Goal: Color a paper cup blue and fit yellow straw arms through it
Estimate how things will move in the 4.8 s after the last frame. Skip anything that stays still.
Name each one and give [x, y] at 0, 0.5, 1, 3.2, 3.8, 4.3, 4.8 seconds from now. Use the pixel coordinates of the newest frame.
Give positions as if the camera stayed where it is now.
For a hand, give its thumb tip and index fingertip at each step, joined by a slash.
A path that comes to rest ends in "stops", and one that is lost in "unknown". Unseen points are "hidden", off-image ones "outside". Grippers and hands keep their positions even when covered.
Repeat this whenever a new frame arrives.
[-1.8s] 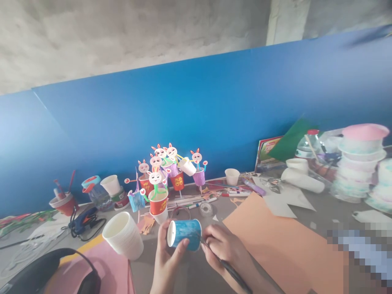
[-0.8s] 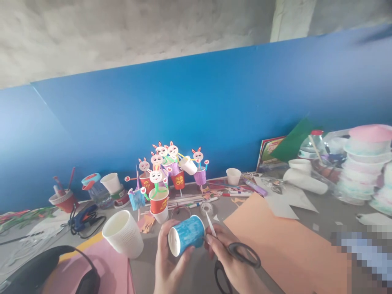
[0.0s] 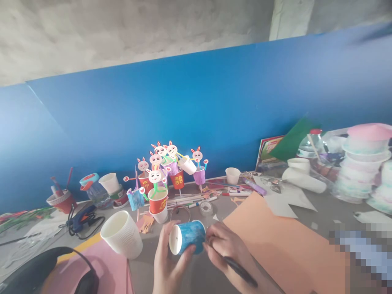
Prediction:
blue-colored paper cup: [187, 236] [188, 236] [190, 236] [188, 236] [197, 242] [199, 246] [193, 241]
black-handled scissors: [226, 260] [222, 246] [224, 243] [236, 243] [227, 237] [226, 235] [228, 241]
left hand: [188, 240]/[177, 225] [191, 245]/[177, 227] [192, 244]/[180, 229] [179, 233]/[172, 214] [186, 237]/[189, 224] [208, 262]/[203, 229] [185, 235]/[189, 225]
right hand: [206, 237]/[211, 257] [212, 238]/[208, 257] [213, 228]/[213, 257] [221, 223]/[226, 258] [215, 221]/[218, 245] [214, 219]/[219, 244] [212, 224]/[217, 257]

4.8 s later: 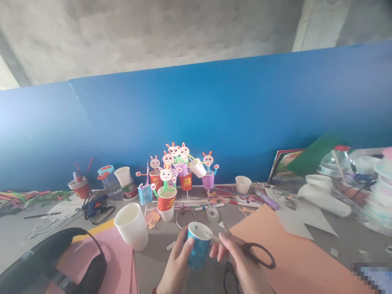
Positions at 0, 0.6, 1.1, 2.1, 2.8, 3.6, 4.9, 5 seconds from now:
blue-colored paper cup: [198, 244] [194, 242] [194, 241] [195, 241] [196, 239] [197, 238] [193, 230] [192, 229]
black-handled scissors: [236, 249] [229, 262] [227, 264] [224, 262] [223, 261] [223, 262] [224, 260] [225, 258]
left hand: [191, 236]/[195, 227] [191, 237]/[194, 226] [194, 241]/[192, 225] [194, 241]/[190, 242] [195, 240]/[196, 243] [196, 238]/[199, 241] stops
right hand: [220, 230]/[223, 264] [214, 243]/[213, 273] [215, 249]/[209, 273] [212, 246]/[213, 267] [211, 247]/[211, 268] [211, 248]/[212, 270] [214, 244]/[213, 277] [215, 243]/[212, 277]

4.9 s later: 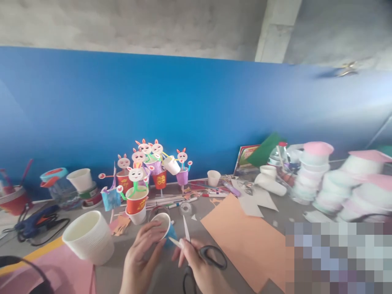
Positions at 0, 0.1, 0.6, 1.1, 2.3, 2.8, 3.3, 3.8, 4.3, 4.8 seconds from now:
blue-colored paper cup: [165, 229] [164, 228] [163, 232] [163, 231] [167, 234] [168, 243] [168, 245] [176, 229] [177, 228] [175, 223]
black-handled scissors: [194, 252] [194, 250] [192, 260] [194, 249] [194, 246] [194, 263] [195, 263] [192, 252] [194, 262] [193, 255]
left hand: [164, 240]/[169, 237] [163, 241]/[169, 237] [163, 240]/[168, 238] [164, 239]/[170, 239] [166, 242]/[174, 234] [165, 243]/[173, 238] [165, 245]/[173, 240] [167, 246]/[171, 236] [166, 245]/[172, 241] [170, 245]/[174, 245]
right hand: [184, 239]/[182, 270] [186, 237]/[182, 270] [177, 244]/[182, 266] [181, 238]/[186, 261] [181, 235]/[186, 260] [178, 244]/[183, 264] [177, 245]/[183, 269] [180, 240]/[179, 263] [177, 243]/[184, 263] [180, 240]/[176, 256]

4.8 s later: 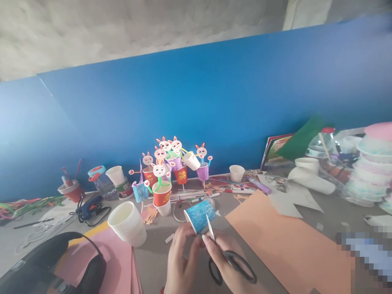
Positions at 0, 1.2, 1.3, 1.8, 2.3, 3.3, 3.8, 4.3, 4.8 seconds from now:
blue-colored paper cup: [200, 216] [199, 216] [197, 219] [192, 222] [190, 225] [185, 232] stops
black-handled scissors: [220, 249] [220, 248] [218, 252] [219, 255] [220, 250] [223, 250] [224, 264] [220, 261] [220, 259]
left hand: [196, 237]/[200, 237] [191, 227]/[192, 229] [187, 225]/[186, 218] [191, 229]/[189, 216] [190, 231]/[187, 217] [189, 235]/[187, 224] [188, 227]/[185, 225] [192, 228]/[187, 225] [190, 227]/[187, 223]
right hand: [206, 234]/[203, 248] [206, 232]/[205, 250] [205, 235]/[205, 253] [204, 238]/[200, 255] [206, 236]/[201, 252] [207, 241]/[199, 259] [204, 243]/[205, 257] [202, 245]/[208, 265] [201, 243]/[207, 263]

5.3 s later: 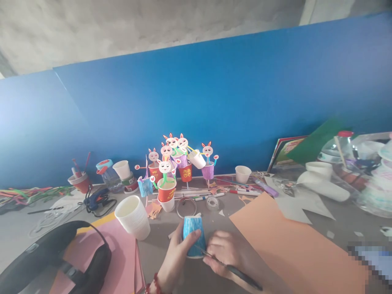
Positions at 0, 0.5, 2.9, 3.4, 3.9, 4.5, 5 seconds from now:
black-handled scissors: [225, 265] [225, 258] [227, 250] [225, 249] [224, 249] [233, 250] [225, 234]
left hand: [199, 228]/[197, 224] [197, 227]/[194, 219] [195, 232]/[189, 220] [195, 234]/[183, 217] [195, 226]/[189, 217] [193, 222]/[192, 216] [184, 221]/[188, 213]
right hand: [206, 253]/[214, 265] [205, 242]/[217, 264] [207, 232]/[207, 263] unknown

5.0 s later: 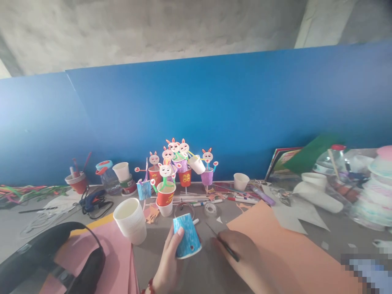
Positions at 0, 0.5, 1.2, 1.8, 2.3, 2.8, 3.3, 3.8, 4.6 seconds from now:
blue-colored paper cup: [187, 236] [187, 229] [182, 223] [185, 221] [184, 223] [189, 227] [194, 236] [197, 246] [196, 258]
black-handled scissors: [222, 242] [221, 249] [219, 247] [222, 244] [223, 246] [233, 235] [233, 221] [227, 222] [232, 239]
left hand: [182, 226]/[186, 218] [178, 221]/[182, 221] [173, 218]/[178, 213] [175, 216]/[182, 214] [175, 217]/[187, 220] [178, 216]/[191, 221] [184, 218]/[197, 227] [190, 225]/[202, 237] [194, 231]/[203, 266]
right hand: [217, 236]/[223, 254] [234, 252]/[218, 240] [233, 262]/[228, 254] [236, 256]/[229, 248] [238, 251]/[235, 256] [242, 244]/[246, 250] [248, 222]/[249, 221] [240, 209]/[240, 211] [243, 222]/[251, 228]

